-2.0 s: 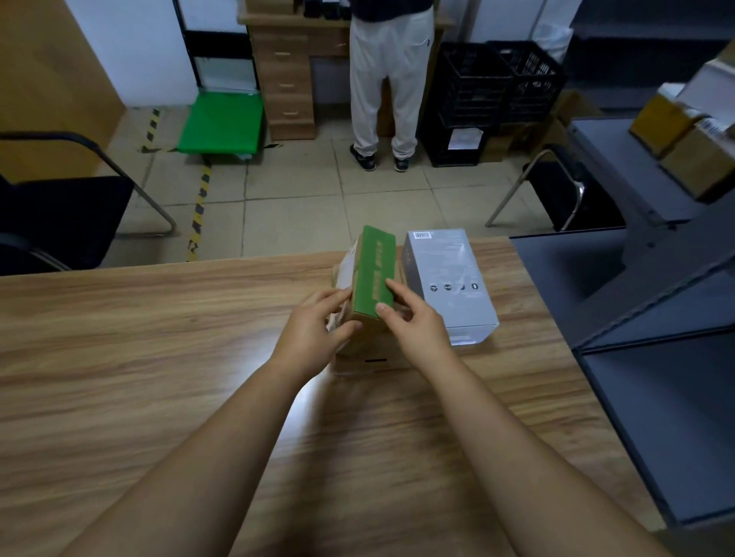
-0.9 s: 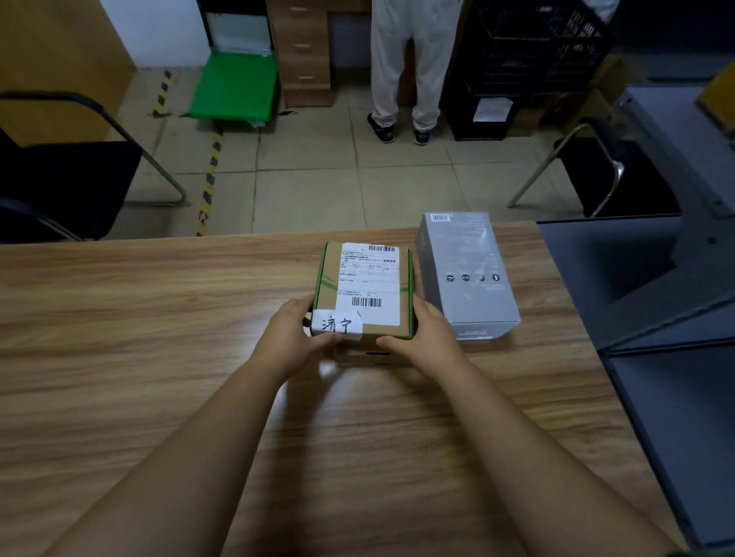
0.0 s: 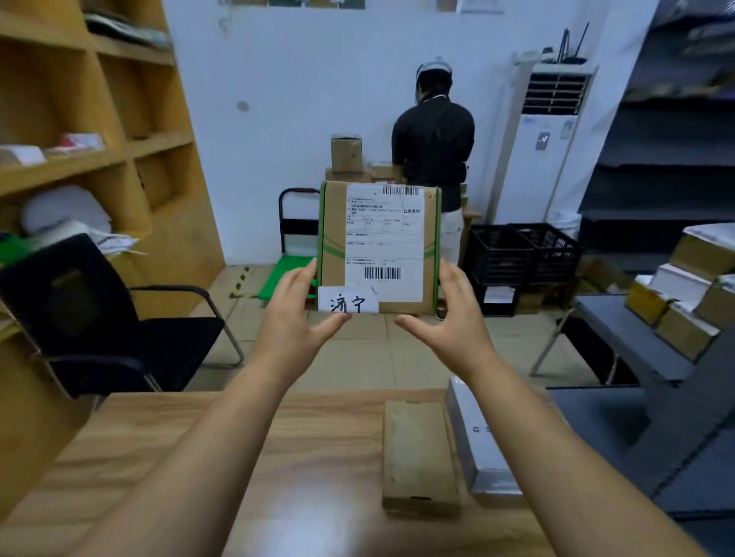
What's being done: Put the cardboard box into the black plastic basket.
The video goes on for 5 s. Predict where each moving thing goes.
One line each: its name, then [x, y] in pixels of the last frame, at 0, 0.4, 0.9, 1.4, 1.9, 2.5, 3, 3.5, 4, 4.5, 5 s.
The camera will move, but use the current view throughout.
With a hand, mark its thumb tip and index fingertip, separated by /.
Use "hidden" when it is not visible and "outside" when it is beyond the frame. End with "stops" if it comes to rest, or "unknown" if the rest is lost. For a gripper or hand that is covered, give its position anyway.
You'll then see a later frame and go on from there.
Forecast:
green-trimmed cardboard box: [378, 247] [401, 244] [396, 251] [236, 288] hidden hidden hidden hidden hidden hidden hidden
left hand: [348, 311]/[320, 261] [362, 308]/[334, 254] [358, 317]/[330, 263] [210, 376]/[153, 316] unknown
right hand: [396, 316]/[426, 252] [421, 313]/[455, 247] [414, 319]/[449, 252] [278, 356]/[293, 280] outside unknown

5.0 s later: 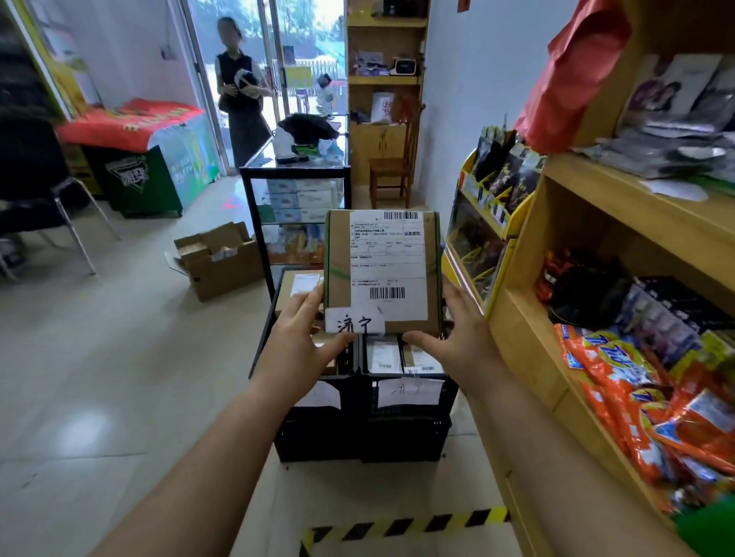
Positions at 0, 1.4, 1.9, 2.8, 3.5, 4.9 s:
green-trimmed cardboard box: [382, 272] [413, 261] [410, 307] [422, 347] [422, 353] [424, 307]
left hand: [350, 332]/[325, 274] [402, 284]/[384, 263] [398, 323]/[385, 306] [412, 362]/[406, 351] [413, 368]/[403, 353] [400, 291]/[390, 284]
right hand: [403, 331]/[430, 272] [426, 280]/[440, 256] [420, 321]/[435, 303] [433, 355]/[440, 337] [434, 361]/[437, 349] [413, 295]/[414, 284]

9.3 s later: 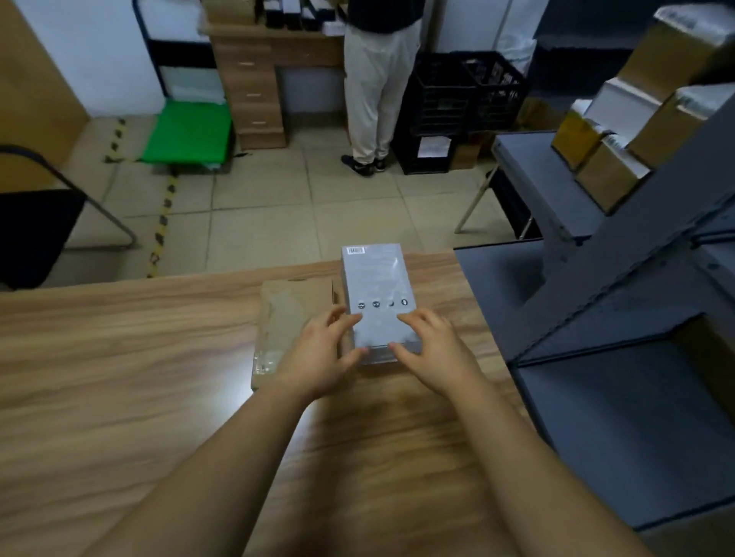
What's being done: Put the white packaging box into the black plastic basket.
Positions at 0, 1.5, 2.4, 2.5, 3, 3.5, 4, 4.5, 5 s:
white packaging box: [379, 299] [392, 303] [387, 306] [388, 307] [348, 196] outside outside hidden hidden
left hand: [363, 349]/[357, 315] [375, 354]/[368, 314] [371, 363]/[355, 317] [371, 362]/[357, 318] [320, 296]/[304, 225] [92, 227]/outside outside unknown
right hand: [391, 341]/[399, 310] [411, 330]/[410, 311] [398, 365]/[418, 314] [399, 367]/[406, 315] [360, 296]/[387, 206] [147, 231]/[195, 4] outside unknown

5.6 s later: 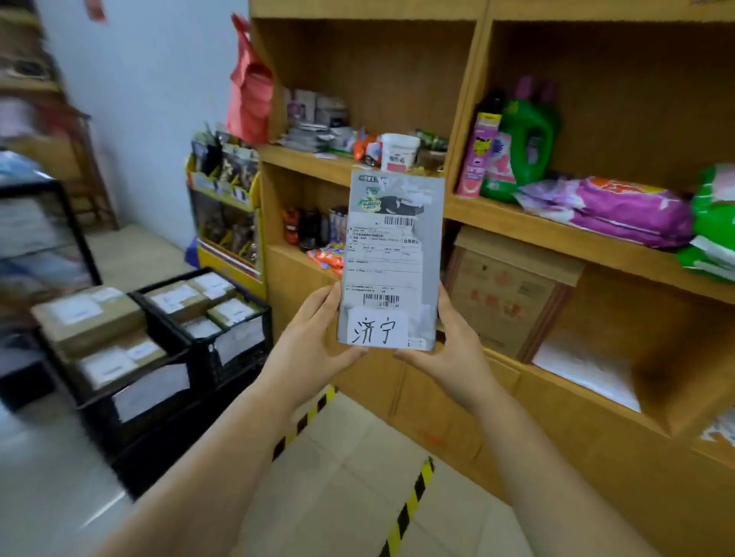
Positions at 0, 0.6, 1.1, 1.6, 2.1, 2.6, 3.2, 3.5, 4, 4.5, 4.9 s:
white packaging box: [392, 260] [183, 250] [166, 222] [281, 198] [266, 195] [212, 191] [211, 196] [204, 218] [199, 262] [204, 291] [205, 303]
left hand: [365, 343]/[338, 274] [182, 355]/[119, 303] [173, 311]/[121, 266] [275, 263]/[244, 225] [263, 254]/[226, 225] [217, 246]/[186, 220] [216, 237]/[190, 218] [213, 253]/[186, 241] [209, 290]/[185, 282] [212, 315]/[191, 307] [212, 324]/[193, 318]
right hand: [390, 343]/[429, 270] [214, 334]/[206, 257] [202, 298]/[197, 232] [296, 258]/[296, 215] [273, 248]/[270, 212] [231, 240]/[230, 204] [226, 233]/[222, 209] [223, 249]/[215, 232] [219, 285]/[214, 271] [224, 309]/[219, 296] [225, 317]/[218, 307]

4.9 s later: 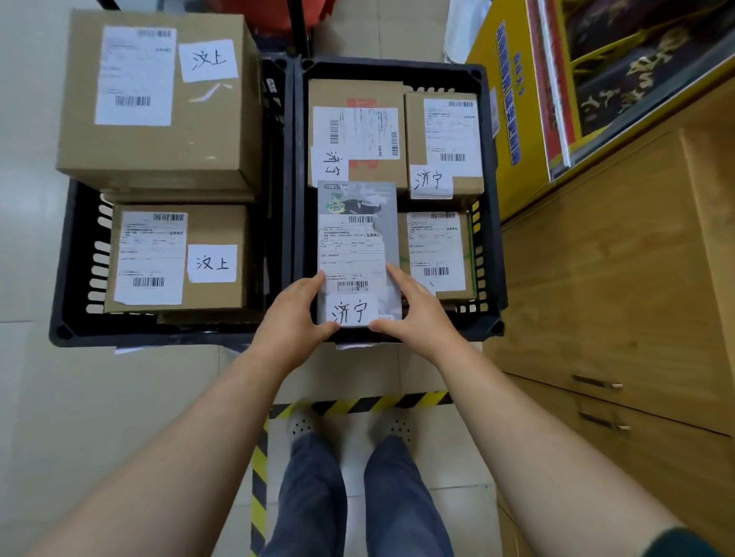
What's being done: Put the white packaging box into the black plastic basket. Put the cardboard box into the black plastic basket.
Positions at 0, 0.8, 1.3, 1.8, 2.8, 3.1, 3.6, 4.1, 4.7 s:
white packaging box: [358, 255] [354, 257] [355, 263] [425, 472] hidden hidden hidden hidden hidden
left hand: [338, 322]/[318, 265] [337, 314]/[318, 278] [339, 307]/[323, 272] [696, 154]/outside unknown
right hand: [374, 322]/[389, 263] [364, 315]/[384, 265] [382, 307]/[397, 258] outside unknown

